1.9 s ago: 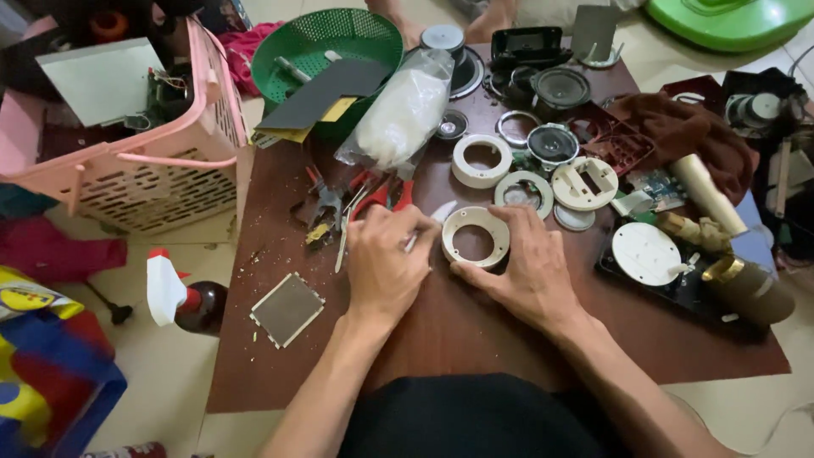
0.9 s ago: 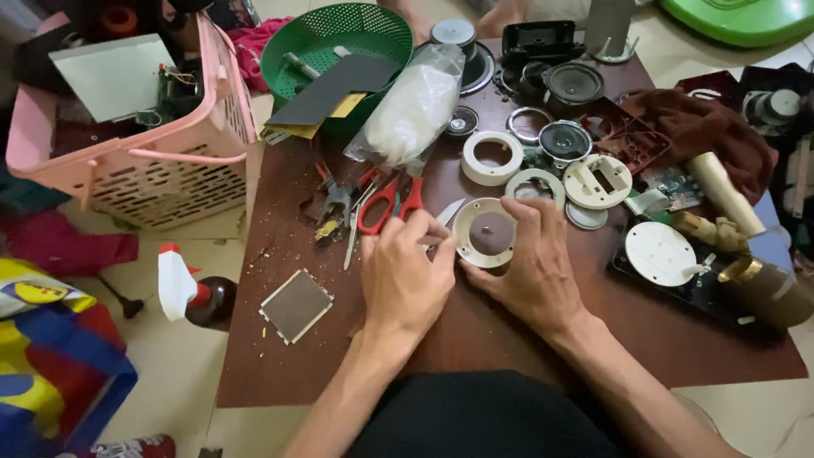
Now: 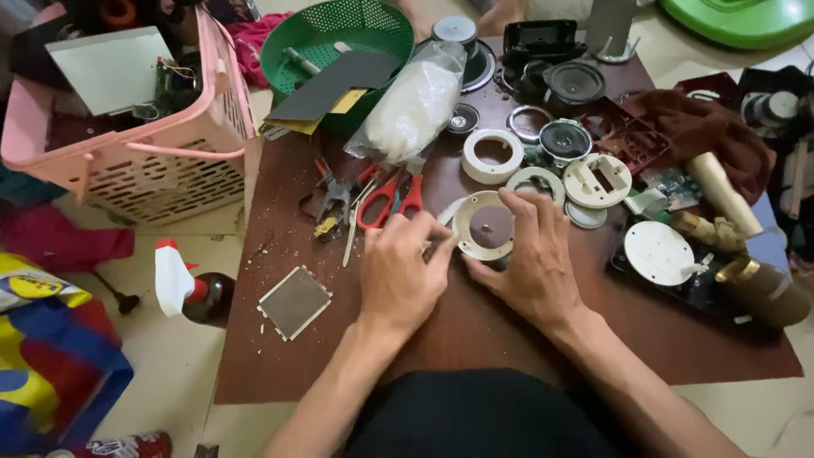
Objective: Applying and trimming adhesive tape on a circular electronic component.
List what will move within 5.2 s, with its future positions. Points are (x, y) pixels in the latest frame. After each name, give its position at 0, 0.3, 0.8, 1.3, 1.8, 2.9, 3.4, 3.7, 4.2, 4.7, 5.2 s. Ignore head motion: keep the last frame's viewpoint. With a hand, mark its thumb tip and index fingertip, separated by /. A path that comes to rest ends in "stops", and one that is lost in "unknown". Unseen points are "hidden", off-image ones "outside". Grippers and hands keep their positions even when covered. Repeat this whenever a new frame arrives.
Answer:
small thin metal blade: (430, 249) (425, 247) (446, 255) (465, 275) (467, 272) (447, 251) (456, 249) (427, 234) (445, 253) (459, 250) (454, 258)
left hand: (454, 238)/(446, 237) (454, 240)/(447, 239) (466, 256)/(459, 251) (485, 267)/(485, 268) (492, 266)/(488, 267) (469, 250)/(464, 248) (475, 249)/(470, 250) (457, 240)/(448, 238) (466, 255)/(462, 252) (479, 253)/(477, 252) (480, 250)/(476, 250)
right hand: (468, 258)/(503, 187) (471, 260)/(500, 188) (475, 255)/(504, 188) (475, 253)/(514, 188) (476, 252)/(514, 191) stops

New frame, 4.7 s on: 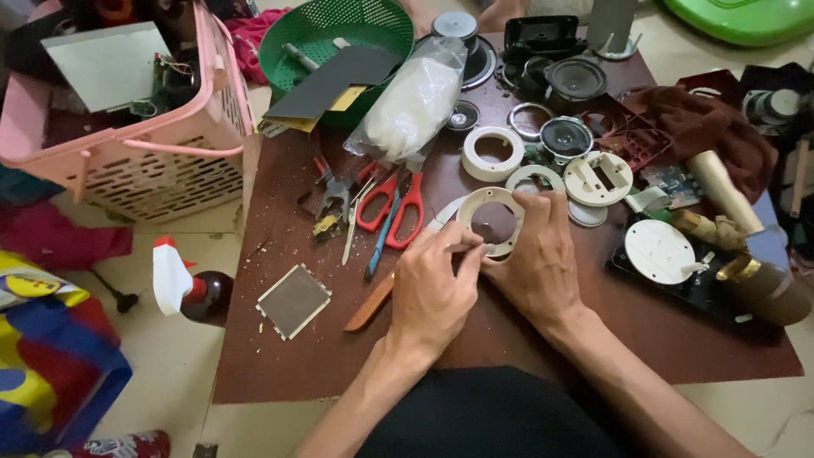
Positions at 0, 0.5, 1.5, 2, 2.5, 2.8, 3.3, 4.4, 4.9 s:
small thin metal blade: (460, 248) (455, 257) (454, 266) (441, 243) (445, 243) (453, 246) (435, 226) (439, 223) (426, 222)
left hand: (481, 251)/(479, 250) (481, 248)/(478, 249) (468, 251)/(472, 253) (463, 240)/(455, 241) (469, 247)/(465, 245) (471, 249)/(467, 247) (466, 240)/(462, 238) (463, 229)/(459, 229) (456, 226)/(449, 226)
right hand: (482, 249)/(517, 192) (475, 247)/(521, 192) (470, 244)/(518, 193) (464, 247)/(519, 195) (463, 247)/(520, 194) (466, 248)/(517, 195) (466, 250)/(509, 188) (481, 251)/(510, 169) (480, 254)/(511, 178)

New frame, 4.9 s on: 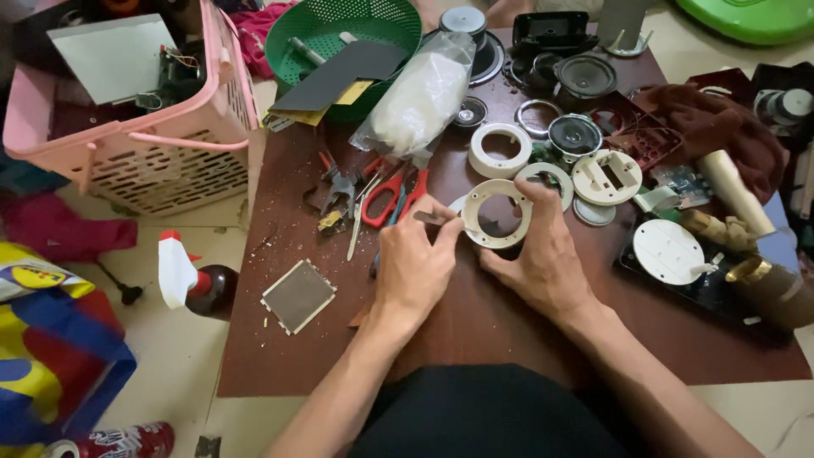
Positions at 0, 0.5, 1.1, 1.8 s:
small thin metal blade: (431, 219) (461, 226) (459, 228) (439, 217)
left hand: (461, 223)/(455, 223) (484, 236)/(486, 234) (483, 233)/(480, 235) (462, 225)/(456, 224)

